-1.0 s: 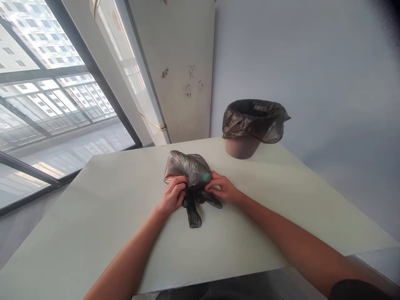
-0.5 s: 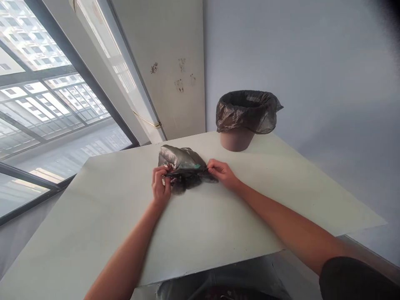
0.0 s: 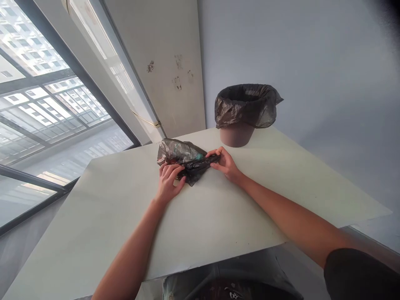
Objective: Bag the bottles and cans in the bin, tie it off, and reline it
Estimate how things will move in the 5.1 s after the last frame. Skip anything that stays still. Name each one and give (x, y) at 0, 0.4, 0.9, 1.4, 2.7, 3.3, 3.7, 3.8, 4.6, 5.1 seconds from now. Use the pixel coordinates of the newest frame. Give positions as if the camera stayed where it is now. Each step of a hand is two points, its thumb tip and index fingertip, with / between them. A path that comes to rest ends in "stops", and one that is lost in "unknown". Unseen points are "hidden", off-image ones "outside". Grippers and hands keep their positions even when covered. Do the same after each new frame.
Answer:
black plastic trash bag: (185, 161) (185, 163) (189, 162) (186, 162) (172, 168) (175, 165) (168, 174) (169, 174) (174, 166) (173, 167)
orange soda can: hidden hidden hidden hidden hidden hidden (169, 174) (169, 174) (178, 176) (178, 171)
left hand: (182, 177)/(184, 170) (167, 171)/(167, 171) (167, 169)/(169, 163) (166, 171)/(166, 173) (159, 173)/(167, 173) (161, 173)/(167, 168) (158, 174)/(146, 157) (157, 174)/(144, 158) (173, 180)/(183, 168) (179, 178)/(179, 162)
right hand: (211, 164)/(220, 159) (205, 173)/(204, 170) (211, 163)/(213, 156) (218, 159)/(215, 153) (211, 168)/(208, 148) (205, 175)/(197, 170) (210, 205)/(210, 208) (205, 203)/(211, 208) (202, 185)/(193, 182) (198, 181)/(198, 176)

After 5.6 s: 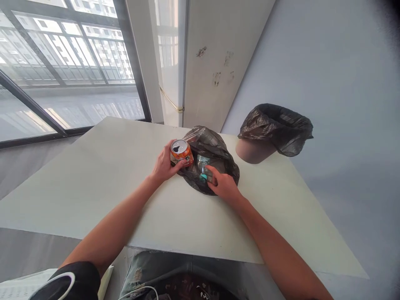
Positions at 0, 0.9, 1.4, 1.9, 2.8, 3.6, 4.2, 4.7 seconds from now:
black plastic trash bag: (209, 156) (209, 156) (209, 156) (207, 162) (206, 163) (210, 174) (213, 172) (210, 183)
orange soda can: (181, 154) (139, 139) stops
clear plastic bottle with teal cap: (204, 167) (211, 166) (227, 178) (86, 125) (107, 131) stops
left hand: (185, 160)/(176, 140) (143, 138)/(129, 130) (220, 193)/(219, 165) (111, 132)/(82, 126) (117, 137)/(112, 132) (180, 151)/(183, 151) (185, 159)/(189, 155) (183, 161)/(193, 155)
right hand: (211, 182)/(205, 168) (212, 180)/(210, 172) (244, 175)/(242, 171) (207, 185)/(209, 188) (211, 177)/(211, 182) (216, 171)/(214, 161) (224, 170)/(223, 159) (217, 173)/(215, 161)

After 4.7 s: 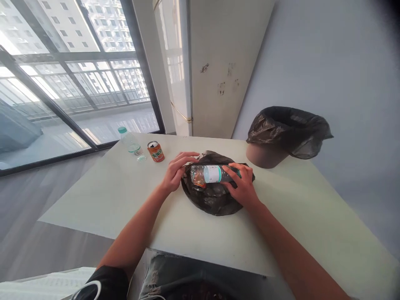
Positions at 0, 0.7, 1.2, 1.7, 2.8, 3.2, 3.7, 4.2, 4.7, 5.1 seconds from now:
black plastic trash bag: (214, 187) (210, 184) (210, 185) (213, 184) (223, 194) (223, 194) (217, 196) (215, 195) (204, 205) (207, 210)
clear plastic bottle with teal cap: (211, 174) (132, 165) (103, 171) (106, 167) stops
orange soda can: (198, 182) hidden hidden (194, 181) (210, 188) (183, 190) (140, 177) (142, 174) stops
left hand: (190, 168)/(199, 162) (150, 185)/(138, 168) (123, 178)/(103, 174) (161, 184)/(156, 175) (196, 202)/(193, 180) (188, 195)/(176, 181) (148, 179)/(135, 175) (173, 170)/(175, 167) (204, 172)/(199, 171) (207, 173)/(204, 172)
right hand: (225, 179)/(222, 167) (213, 198)/(204, 196) (210, 192)/(201, 192) (211, 188)/(200, 177) (210, 197)/(210, 180) (218, 189)/(213, 182) (240, 176)/(239, 173) (234, 173)/(231, 172) (246, 174)/(242, 172) (228, 179)/(226, 178)

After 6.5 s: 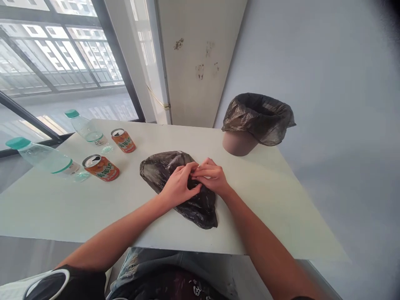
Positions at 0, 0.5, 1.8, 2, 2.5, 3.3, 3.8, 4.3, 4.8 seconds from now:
black plastic trash bag: (179, 183) (181, 189) (177, 221) (173, 232) (171, 231) (173, 232) (182, 228) (186, 212) (192, 193)
left hand: (201, 185)/(202, 168) (193, 184)/(198, 177) (188, 168)/(195, 163) (202, 178)/(202, 171) (198, 174)/(200, 171) (200, 172)/(194, 181) (200, 172)/(198, 187) (203, 178)/(202, 185) (203, 182)/(201, 189)
right hand: (192, 177)/(191, 178) (215, 165)/(214, 166) (205, 159)/(201, 159) (199, 168)/(193, 158) (201, 162)/(201, 164) (203, 160)/(197, 164) (202, 161)/(195, 167) (205, 159)/(201, 168) (222, 149)/(215, 152)

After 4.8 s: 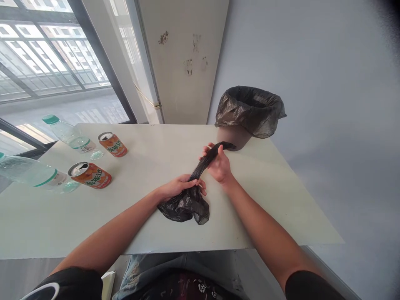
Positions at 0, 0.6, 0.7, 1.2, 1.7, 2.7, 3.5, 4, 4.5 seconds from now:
black plastic trash bag: (189, 193) (209, 165) (209, 165) (191, 179) (196, 173) (195, 175) (196, 182) (193, 180) (192, 174)
left hand: (199, 182)/(198, 188) (191, 194)/(193, 186) (192, 189)/(194, 186) (194, 182)/(201, 192) (189, 191)/(194, 183) (191, 193)/(195, 187) (197, 174)/(202, 184) (203, 181)/(195, 188) (196, 172)/(187, 180)
right hand: (217, 146)/(210, 149) (224, 142)/(221, 146) (222, 144)/(219, 147) (199, 162)/(190, 162) (203, 152)/(205, 149) (199, 156)/(196, 159) (215, 147)/(209, 158) (201, 154)/(201, 159) (190, 162)/(190, 172)

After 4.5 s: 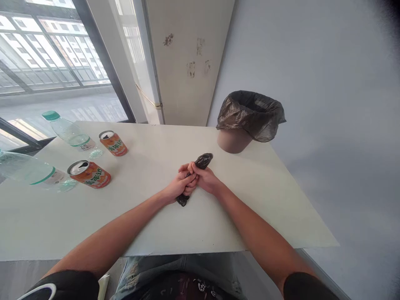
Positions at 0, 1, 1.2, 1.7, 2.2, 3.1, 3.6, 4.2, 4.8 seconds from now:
black plastic trash bag: (194, 175) (191, 178) (191, 175) (185, 168) (192, 177) (194, 169) (193, 167) (193, 164) (191, 163)
left hand: (199, 173)/(189, 181) (197, 180)/(194, 179) (195, 178)/(191, 179) (190, 171)/(185, 173) (199, 188)/(196, 185) (194, 174)/(190, 178) (194, 169)/(191, 173) (187, 166)/(189, 165) (188, 165)/(188, 164)
right hand: (193, 164)/(192, 173) (194, 167)/(193, 162) (195, 168)/(196, 162) (194, 170)/(193, 160) (186, 182)/(187, 174) (192, 164)/(193, 168) (192, 162)/(196, 168) (199, 161)/(199, 163) (198, 159)/(199, 159)

